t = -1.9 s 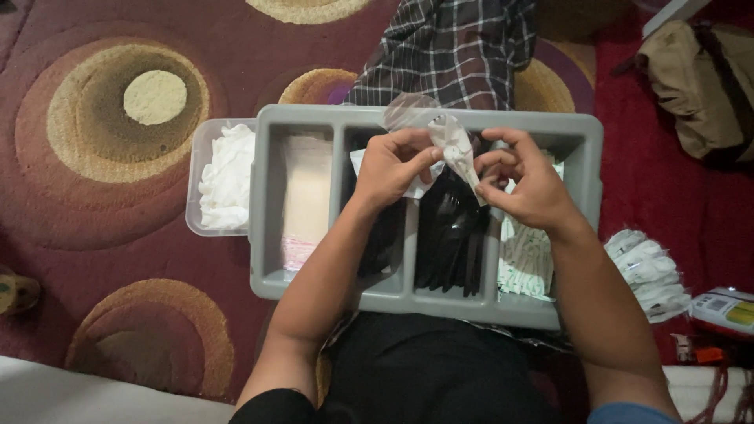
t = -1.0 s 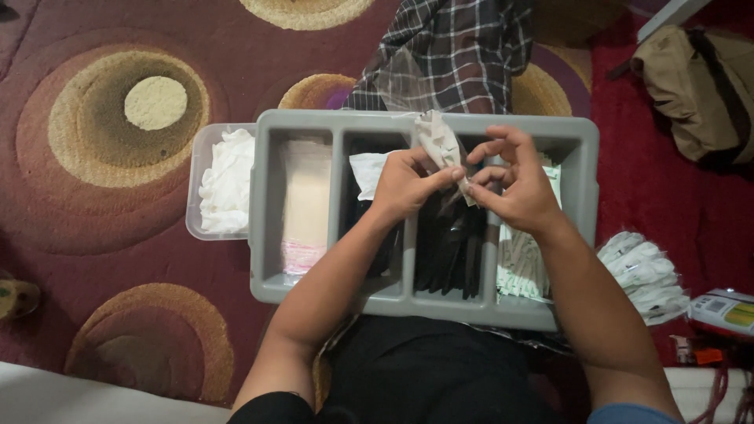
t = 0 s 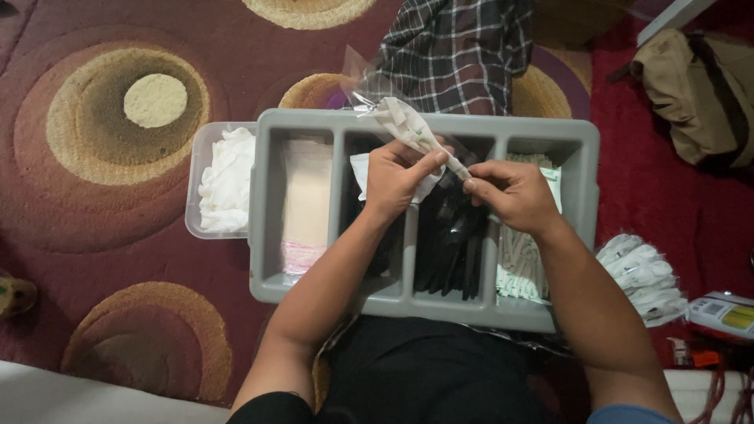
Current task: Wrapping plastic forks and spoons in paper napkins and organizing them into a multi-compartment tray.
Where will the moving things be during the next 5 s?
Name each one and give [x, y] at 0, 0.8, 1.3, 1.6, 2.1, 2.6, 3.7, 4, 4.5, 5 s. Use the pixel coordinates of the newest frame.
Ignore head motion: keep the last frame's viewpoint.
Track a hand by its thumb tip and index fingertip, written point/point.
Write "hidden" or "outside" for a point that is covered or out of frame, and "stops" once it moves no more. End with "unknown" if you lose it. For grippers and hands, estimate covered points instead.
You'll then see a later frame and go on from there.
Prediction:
napkin-wrapped cutlery in clear plastic sleeve: [412, 130] [413, 128] [423, 122] [423, 122] [408, 122] [448, 142] [469, 137] [473, 142] stops
left hand: [453, 154]/[444, 152] [459, 158]/[454, 154] [470, 177]/[463, 165] [470, 181]/[465, 175] [461, 173]/[447, 183] [470, 210]/[445, 216] [461, 186]/[462, 190] [466, 190]/[464, 192] [460, 180]/[463, 184] [461, 182]/[463, 185]
right hand: [470, 184]/[465, 178] [473, 187]/[468, 167] [467, 183]/[475, 147] [468, 181]/[471, 153] [475, 185]/[464, 158] [474, 200]/[463, 159] [483, 176]/[479, 150] [477, 179]/[473, 153] [477, 178]/[480, 150] [479, 176]/[484, 144]

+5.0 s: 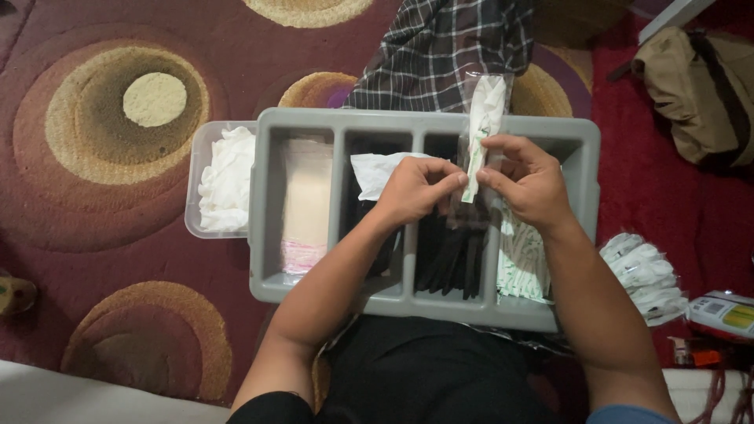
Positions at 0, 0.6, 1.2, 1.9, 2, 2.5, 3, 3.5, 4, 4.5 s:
napkin-wrapped cutlery in clear plastic sleeve: [479, 139] [482, 140] [502, 132] [707, 197] [680, 243] [648, 301] hidden hidden hidden hidden
white paper napkin: [377, 172] [377, 172] [377, 172] [377, 172] [377, 172] [377, 172] [377, 172] [413, 172] [419, 150] [455, 155]
left hand: [462, 180]/[464, 184] [461, 183]/[465, 187] [425, 131]/[421, 115] [407, 145]/[401, 110] [400, 144]/[394, 114] [407, 148]/[408, 123] [397, 130]/[388, 98] [415, 159]/[405, 142] [412, 144]/[413, 138] [442, 163]/[435, 148]
right hand: [480, 175]/[486, 142] [478, 178]/[483, 151] [494, 167]/[503, 138] [686, 227]/[710, 205] [666, 256]/[683, 241] [643, 303]/[666, 294] [615, 169]/[642, 127] [439, 148]/[442, 128] [445, 142]/[444, 107] [455, 129]/[455, 134]

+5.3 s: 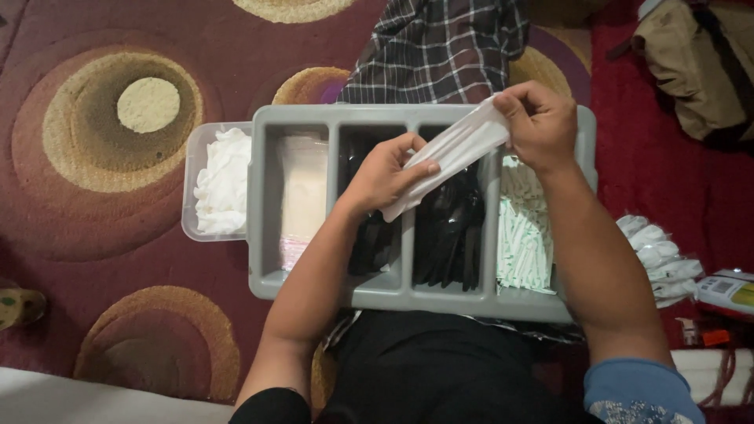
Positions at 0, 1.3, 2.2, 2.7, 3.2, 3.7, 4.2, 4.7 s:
white paper napkin: [454, 151] [485, 98] [520, 85] [484, 108] [459, 128] [438, 141] [460, 140] [463, 139]
black plastic fork: hidden hidden [472, 205] [406, 138] [447, 144] [456, 133] [472, 133] [469, 132]
left hand: [436, 168]/[429, 163] [435, 146]/[428, 144] [479, 215]/[462, 214] [425, 154]/[425, 156] [443, 154]/[446, 136] [447, 152]/[427, 111] [456, 165]/[450, 153] [456, 185]/[455, 169]
right hand: [497, 96]/[500, 104] [544, 95]/[530, 52] [537, 102]/[559, 46] [499, 135]/[507, 74] [448, 158]/[453, 106] [458, 144]/[458, 111] [476, 124]/[484, 90] [480, 127]/[484, 84]

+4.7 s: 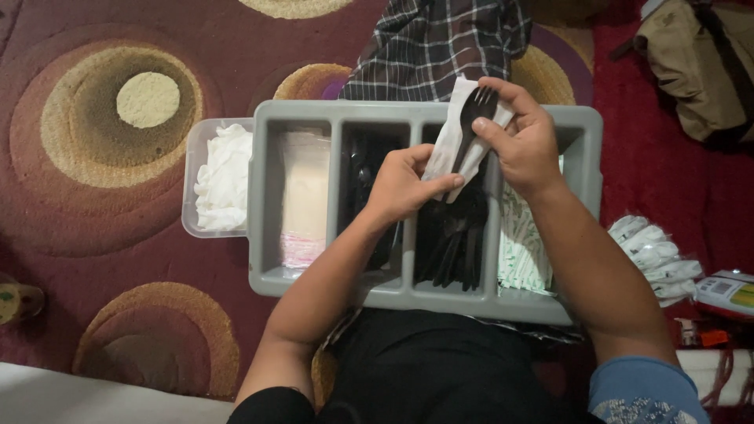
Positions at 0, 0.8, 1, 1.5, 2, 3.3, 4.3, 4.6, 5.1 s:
white paper napkin: [462, 139] [468, 139] [471, 135] [479, 125] [468, 126] [448, 116] [450, 114] [455, 116] [443, 128]
black plastic fork: [468, 132] [468, 136] [469, 136] [472, 141] [459, 141] [442, 140] [445, 143] [453, 143] [447, 154]
left hand: [455, 185]/[454, 169] [451, 187]/[453, 165] [451, 187]/[455, 163] [452, 192]/[456, 167] [449, 182]/[446, 163] [447, 164]/[439, 146] [451, 166]/[445, 154] [456, 176]/[447, 157] [403, 125]/[405, 113]
right hand: [479, 127]/[484, 83] [485, 125]/[489, 83] [497, 121]/[500, 78] [503, 125]/[503, 77] [467, 152]/[466, 118] [442, 186]/[435, 113] [451, 181]/[441, 121] [454, 160]/[450, 123] [447, 167]/[440, 139]

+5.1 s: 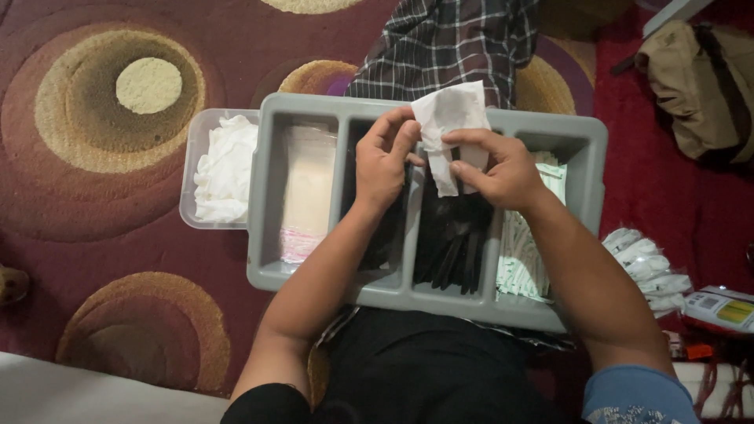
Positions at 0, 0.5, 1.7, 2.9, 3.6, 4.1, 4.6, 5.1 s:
white paper napkin: [454, 130] [444, 141] [442, 139] [438, 143] [435, 146] [435, 157] [459, 125] [470, 113]
black plastic fork: [456, 155] [449, 162] [443, 163] [441, 161] [439, 161] [440, 171] [458, 141] [465, 131]
left hand: [414, 124]/[415, 112] [411, 124]/[410, 118] [423, 133]/[426, 125] [425, 135]/[409, 101] [413, 125]/[411, 116] [426, 133]/[423, 125] [432, 138]/[427, 117] [443, 153]/[441, 143]
right hand: [454, 169]/[449, 140] [445, 176]/[436, 152] [440, 178]/[434, 147] [438, 172]/[458, 101] [437, 171]/[463, 109] [436, 183]/[424, 148] [454, 157]/[460, 107] [460, 150]/[475, 92]

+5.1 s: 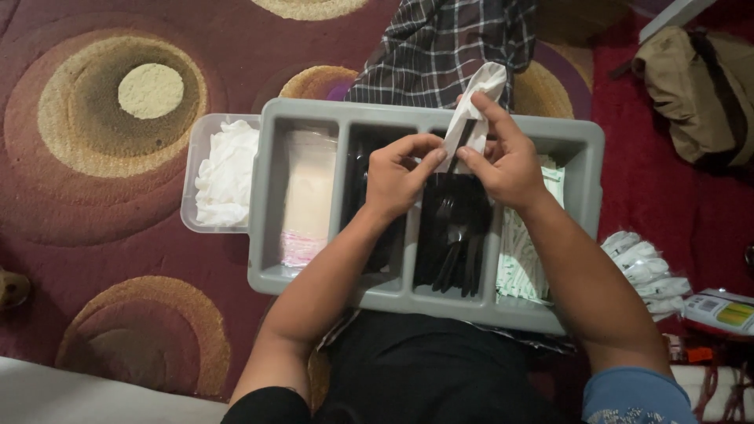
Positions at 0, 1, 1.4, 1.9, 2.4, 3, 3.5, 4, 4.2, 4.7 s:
white paper napkin: [471, 115] [476, 115] [488, 109] [478, 109] [480, 113] [486, 107] [487, 109] [486, 110] [484, 114] [499, 102]
black plastic fork: [465, 133] [470, 127] [485, 119] [475, 119] [477, 118] hidden hidden hidden hidden hidden
left hand: [444, 155]/[442, 145] [455, 168]/[457, 159] [457, 168]/[462, 161] [472, 164]/[469, 161] [464, 161]/[462, 164] [447, 152]/[445, 153] [441, 147]/[443, 155] [439, 151]/[438, 158] [441, 158]/[439, 164] [439, 152]/[443, 164]
right hand: [461, 152]/[475, 94] [456, 148]/[472, 93] [473, 136]/[498, 81] [460, 137]/[482, 88] [462, 134]/[484, 87] [475, 129]/[497, 88] [470, 135]/[500, 87] [460, 150]/[504, 89] [455, 158]/[498, 93] [470, 149]/[514, 82]

